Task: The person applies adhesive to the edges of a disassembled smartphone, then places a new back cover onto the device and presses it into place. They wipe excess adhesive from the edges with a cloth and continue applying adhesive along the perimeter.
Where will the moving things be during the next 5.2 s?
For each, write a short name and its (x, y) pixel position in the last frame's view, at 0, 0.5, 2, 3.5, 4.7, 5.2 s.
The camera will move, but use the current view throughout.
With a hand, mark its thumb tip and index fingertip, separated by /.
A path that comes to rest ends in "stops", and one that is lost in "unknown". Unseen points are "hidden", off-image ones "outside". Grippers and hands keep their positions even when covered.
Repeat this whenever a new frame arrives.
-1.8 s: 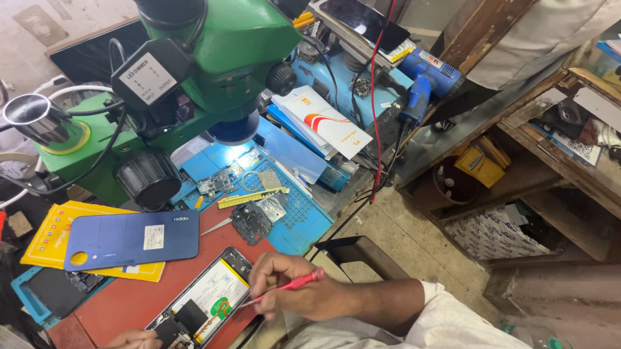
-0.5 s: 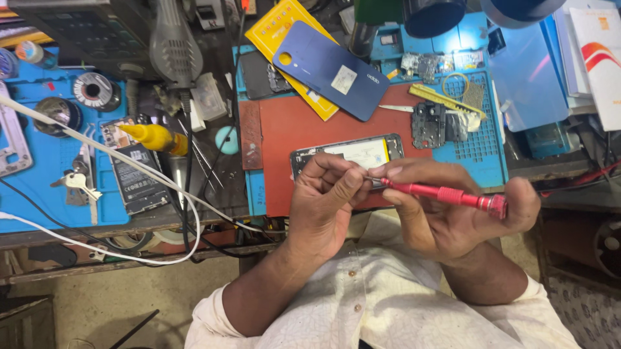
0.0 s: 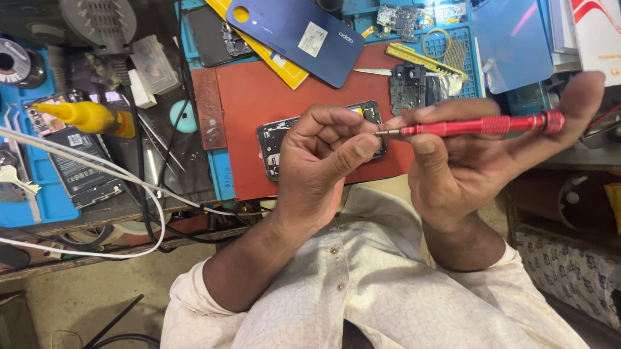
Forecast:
red precision screwdriver: (474, 126) (456, 134) (429, 138) (397, 157) (437, 149) (431, 151)
left hand: (361, 143)/(352, 124) (252, 107)/(331, 72) (307, 162)/(300, 118) (323, 175)/(299, 108) (327, 173)/(304, 109) (328, 174)/(305, 108)
right hand: (423, 130)/(587, 102) (418, 135)/(570, 98) (392, 143)/(429, 97) (381, 155)/(392, 116) (408, 156)/(474, 132) (404, 155)/(466, 132)

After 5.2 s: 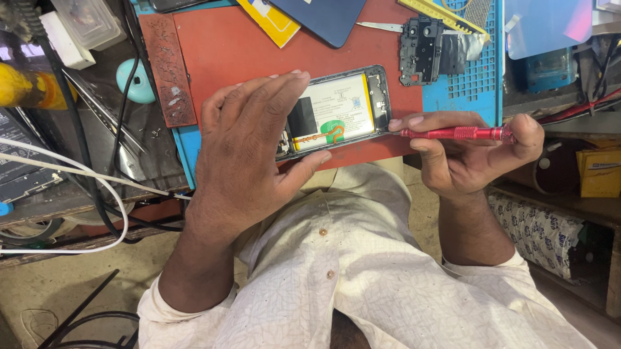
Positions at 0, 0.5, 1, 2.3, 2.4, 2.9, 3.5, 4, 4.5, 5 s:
red precision screwdriver: (454, 134) (453, 136) (455, 132) (419, 138) (421, 142) (431, 133) (417, 134) (501, 102) outside hidden
disassembled smartphone with white battery: (330, 113) (330, 113) (330, 113) (327, 114) (326, 115) (309, 120) (313, 119) stops
left hand: (328, 160)/(300, 76) (326, 159)/(299, 76) (326, 159)/(299, 75) (322, 162)/(290, 64) (315, 167)/(271, 68) (270, 177)/(183, 78) (291, 167)/(228, 72) (298, 162)/(287, 103) (273, 174)/(234, 119) (336, 270)/(336, 250)
right hand: (417, 135)/(507, 113) (416, 135)/(503, 116) (419, 134)/(508, 110) (398, 145)/(441, 121) (401, 151)/(440, 130) (402, 144)/(462, 119) (392, 144)/(436, 122) (463, 101)/(531, 73) (505, 31)/(518, 9) (493, 280)/(408, 290)

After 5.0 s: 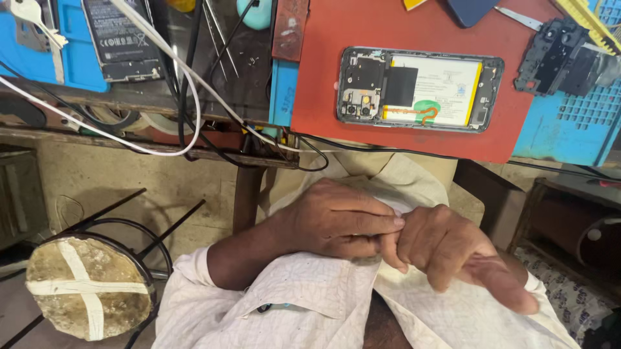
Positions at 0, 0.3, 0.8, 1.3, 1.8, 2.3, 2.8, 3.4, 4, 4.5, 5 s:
disassembled smartphone with white battery: (419, 89) (419, 89) (419, 89) (419, 89) (419, 91) (426, 100) (435, 121) (359, 123) (381, 83) (386, 79) (389, 65)
light blue phone back cover: outside outside outside outside outside outside outside outside outside outside (508, 166)
left hand: (384, 245)/(395, 224) (381, 224)/(397, 216) (318, 108)/(324, 101) (349, 135)/(328, 35) (351, 132)/(298, 6) (360, 139)/(350, 30) (366, 119)/(370, 90) (402, 156)/(394, 121) (389, 93)/(406, 31) (391, 90)/(384, 36) (507, 140)/(524, 115)
right hand: (553, 307)/(449, 288) (595, 291)/(481, 283) (467, 187)/(465, 177) (399, 192)/(395, 183) (394, 188)/(392, 177) (484, 102)/(509, 62) (483, 130)/(498, 119) (428, 170)/(444, 148) outside outside (531, 214)/(525, 222)

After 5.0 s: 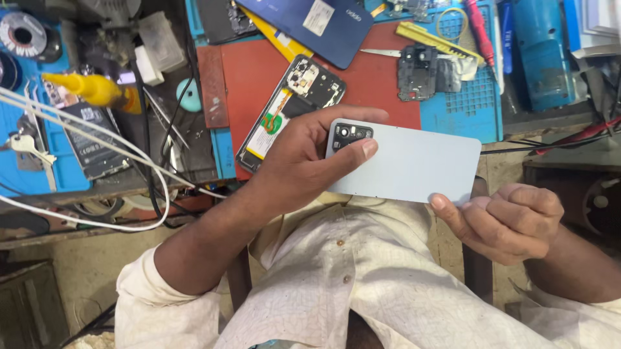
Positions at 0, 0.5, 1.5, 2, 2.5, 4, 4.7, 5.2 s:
disassembled smartphone with white battery: (289, 111) (289, 111) (314, 122) (315, 123) (319, 123) (306, 122) stops
light blue phone back cover: (403, 162) (365, 167) (423, 61) stops
yellow and blue adhesive tube: hidden hidden hidden hidden hidden hidden (351, 282) (398, 237)
left hand: (365, 144)/(381, 122) (351, 146)/(362, 128) (320, 155)/(316, 78) (319, 156)/(325, 80) (323, 160)/(322, 86) (212, 218)/(199, 217) (287, 289)/(280, 282) (341, 218)/(329, 207)
right hand: (446, 195)/(436, 203) (379, 199)/(385, 157) unknown

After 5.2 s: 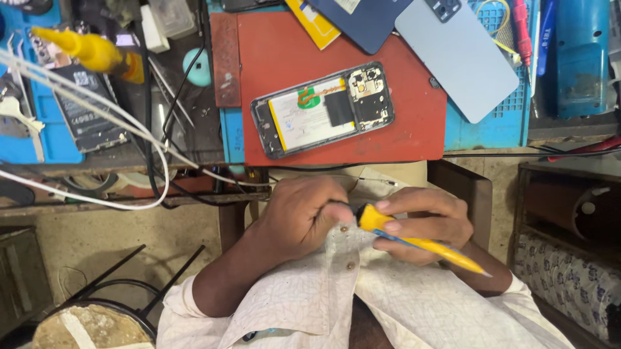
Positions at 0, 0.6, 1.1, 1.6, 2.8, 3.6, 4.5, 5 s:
disassembled smartphone with white battery: (323, 110) (323, 110) (332, 106) (335, 111) (351, 104) stops
yellow and blue adhesive tube: (419, 240) (471, 192) (470, 140) (472, 131) (507, 134) (376, 161) (369, 168) (393, 149)
left hand: (360, 216)/(347, 203) (297, 105)/(294, 102) (308, 129)/(293, 68) (320, 143)/(310, 84) (249, 118)/(326, 72) (286, 110)/(339, 84) (286, 111)/(342, 81) (281, 113)/(336, 82)
right hand: (375, 242)/(391, 222) (423, 205)/(447, 167) (429, 139)/(451, 102) (439, 130)/(459, 95) (541, 175)/(506, 116) (335, 159)/(339, 129) (326, 168)/(333, 136) (353, 137)/(353, 115)

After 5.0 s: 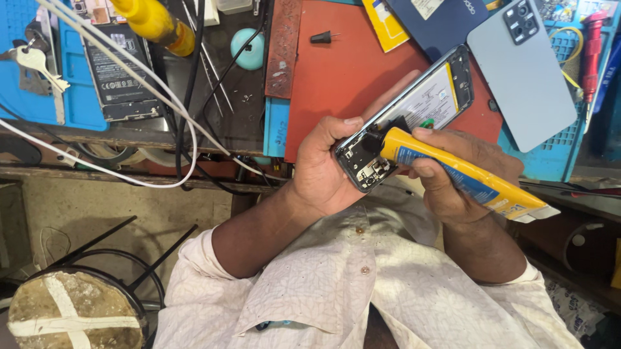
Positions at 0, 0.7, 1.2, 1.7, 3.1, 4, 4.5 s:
disassembled smartphone with white battery: (405, 118) (409, 120) (408, 122) (418, 122) (415, 114) (411, 109) (405, 112)
yellow and blue adhesive tube: (464, 174) (505, 153) (541, 139) (577, 126) (555, 167) (514, 191) (476, 213)
left hand: (350, 117)/(407, 91) (351, 121)/(418, 84) (357, 123)/(422, 85) (360, 123)/(424, 86) (355, 117)/(411, 78) (349, 118)/(403, 78) (344, 117)/(399, 91)
right hand: (420, 154)/(422, 129) (468, 128)/(466, 114) (502, 111)/(504, 98) (543, 96)/(542, 82) (527, 139)/(528, 129) (477, 164)/(486, 142) (436, 194)/(452, 172)

